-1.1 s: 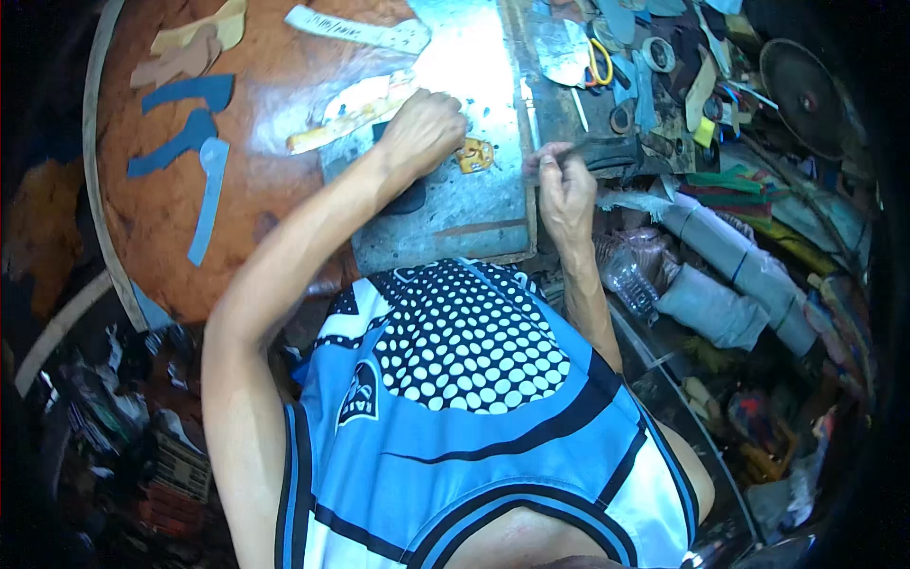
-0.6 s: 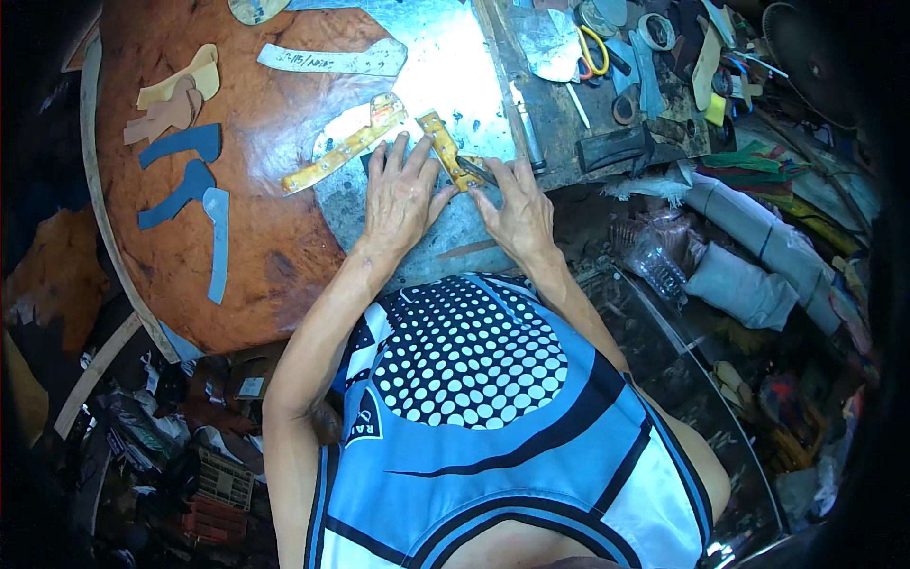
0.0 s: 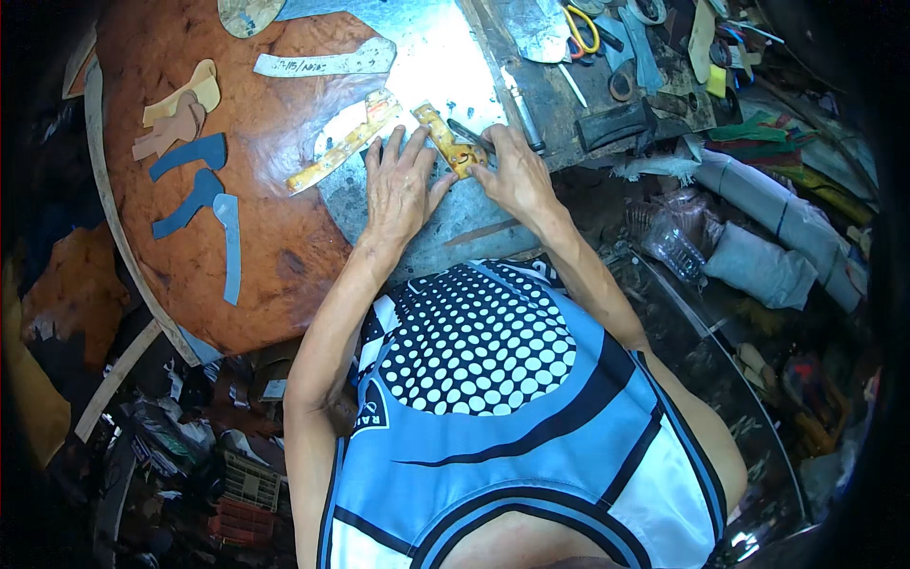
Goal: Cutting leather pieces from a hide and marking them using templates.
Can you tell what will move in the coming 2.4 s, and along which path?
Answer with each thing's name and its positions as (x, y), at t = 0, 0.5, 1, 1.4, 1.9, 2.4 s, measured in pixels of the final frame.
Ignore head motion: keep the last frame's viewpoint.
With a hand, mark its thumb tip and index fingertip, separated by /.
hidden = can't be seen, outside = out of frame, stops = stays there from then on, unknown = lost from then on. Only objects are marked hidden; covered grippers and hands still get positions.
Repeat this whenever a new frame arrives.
short stained yellow template: (445, 141) (446, 128) (475, 90) stops
dark marking pen: (468, 135) (470, 125) (545, 71) (539, 73) (539, 73) hidden
cream template with black handwriting: (353, 118) (353, 118) (353, 118) (394, 123) (238, 147) (244, 273)
left hand: (450, 176)/(433, 150) (451, 163)/(417, 103) (452, 155)/(436, 88) (331, 114)/(312, 89) (229, 157)/(234, 135) (217, 274)/(229, 260)
right hand: (475, 167)/(486, 135) (479, 147)/(484, 133) (545, 81)/(548, 72) (551, 105)/(551, 96) (458, 154)/(460, 152) (567, 41)/(568, 36)

